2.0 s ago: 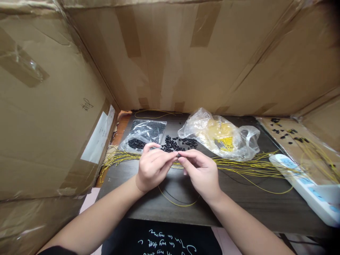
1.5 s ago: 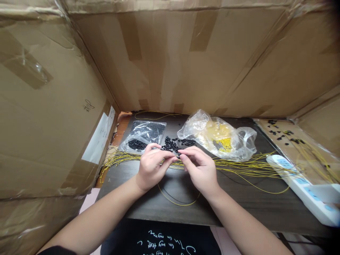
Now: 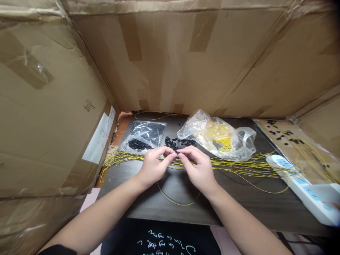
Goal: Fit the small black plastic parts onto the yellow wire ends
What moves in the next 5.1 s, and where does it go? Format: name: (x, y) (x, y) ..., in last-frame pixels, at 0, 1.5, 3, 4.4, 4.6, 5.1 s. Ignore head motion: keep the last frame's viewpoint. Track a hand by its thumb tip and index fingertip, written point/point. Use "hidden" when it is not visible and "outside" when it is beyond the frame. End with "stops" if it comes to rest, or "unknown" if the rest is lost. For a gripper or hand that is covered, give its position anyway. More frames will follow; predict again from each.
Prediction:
right hand: (180, 154)/(177, 154) (178, 158)/(176, 157) (178, 163)/(176, 157) (177, 164)/(178, 160) (179, 160)/(177, 156) (180, 153)/(174, 149)

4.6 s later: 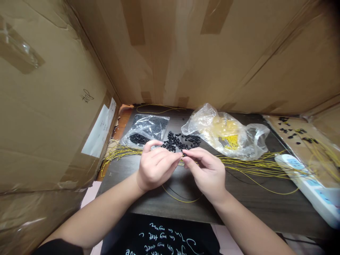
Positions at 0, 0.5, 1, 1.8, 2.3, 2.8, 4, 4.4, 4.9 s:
small black plastic part: (184, 154) (181, 148) (178, 148) stops
left hand: (178, 157)/(182, 157) (179, 151)/(180, 148) (175, 148)/(176, 150) (177, 150)/(177, 151) (175, 150)/(177, 151) (174, 149)/(176, 151) (176, 148)/(177, 147) (175, 147)/(175, 149) (175, 149)/(175, 151)
right hand: (184, 158)/(182, 153) (184, 149)/(179, 146) (180, 148)/(176, 146) (180, 148)/(175, 146) (179, 148)/(175, 145) (178, 149)/(174, 147) (180, 146)/(178, 144) (179, 147)/(177, 145) (178, 148)/(176, 145)

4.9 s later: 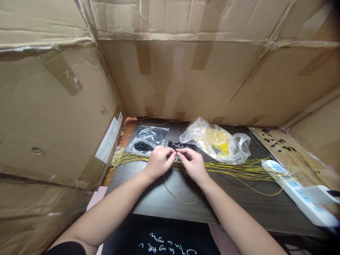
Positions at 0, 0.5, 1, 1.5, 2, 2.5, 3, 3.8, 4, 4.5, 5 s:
right hand: (178, 153)/(176, 151) (181, 153)/(179, 152) (179, 154)/(178, 154) (181, 153)/(179, 151) (181, 154)/(177, 153) (179, 156)/(177, 155) (180, 155)/(177, 157) stops

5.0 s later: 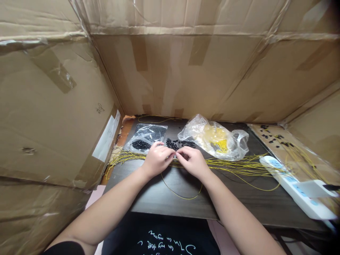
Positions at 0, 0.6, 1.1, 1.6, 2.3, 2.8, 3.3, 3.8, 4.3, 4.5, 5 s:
thin yellow wire: (182, 198) (182, 198) (182, 197) (182, 197) (183, 197) (183, 193) (182, 186) (181, 187) (181, 192) (182, 192) (182, 194)
left hand: (173, 153)/(175, 154) (174, 152)/(175, 153) (175, 152)/(176, 154) (174, 153)/(176, 153) (173, 153)/(176, 153) (171, 161)/(178, 162) (173, 164)/(175, 168) (174, 163)/(177, 165) (175, 159)/(178, 158) (176, 158)/(178, 158) (174, 157)/(177, 156)
right hand: (177, 154)/(176, 157) (179, 153)/(178, 155) (179, 153)/(176, 154) (178, 154)/(176, 154) (178, 152)/(176, 154) (184, 161)/(178, 160) (183, 164)/(180, 163) (182, 163)/(179, 161) (182, 160)/(179, 159) stops

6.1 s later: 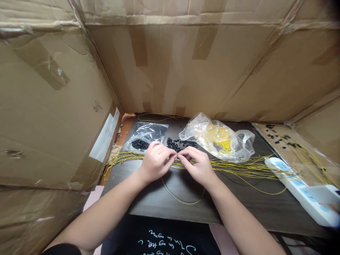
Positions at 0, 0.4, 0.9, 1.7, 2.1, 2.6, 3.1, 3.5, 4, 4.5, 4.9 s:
right hand: (180, 156)/(178, 157) (181, 157)/(179, 160) (187, 150)/(186, 152) (180, 155)/(178, 156) (181, 155)/(180, 157) (182, 160)/(181, 157) (182, 159)/(181, 160) (182, 160)/(180, 160) (182, 160)/(180, 159) (183, 158)/(182, 159) (184, 158)/(182, 156)

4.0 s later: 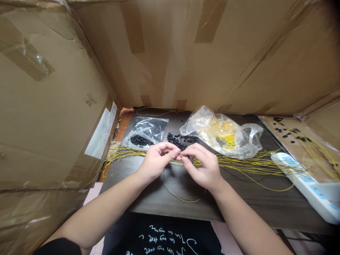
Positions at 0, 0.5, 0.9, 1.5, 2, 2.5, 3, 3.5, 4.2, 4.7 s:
left hand: (181, 151)/(179, 152) (182, 155)/(179, 152) (181, 157)/(179, 149) (181, 157)/(179, 148) (178, 154)/(180, 152) (177, 152)/(177, 154) (176, 152)/(177, 154) (176, 152)/(177, 155) (177, 161)/(181, 163) (177, 161)/(181, 162)
right hand: (183, 158)/(181, 157) (184, 156)/(183, 157) (185, 155)/(183, 153) (185, 156)/(182, 156) (184, 154)/(181, 155) (183, 154)/(180, 150) (182, 153)/(180, 148) (184, 154)/(182, 150) (185, 162)/(183, 158) (185, 162)/(182, 159)

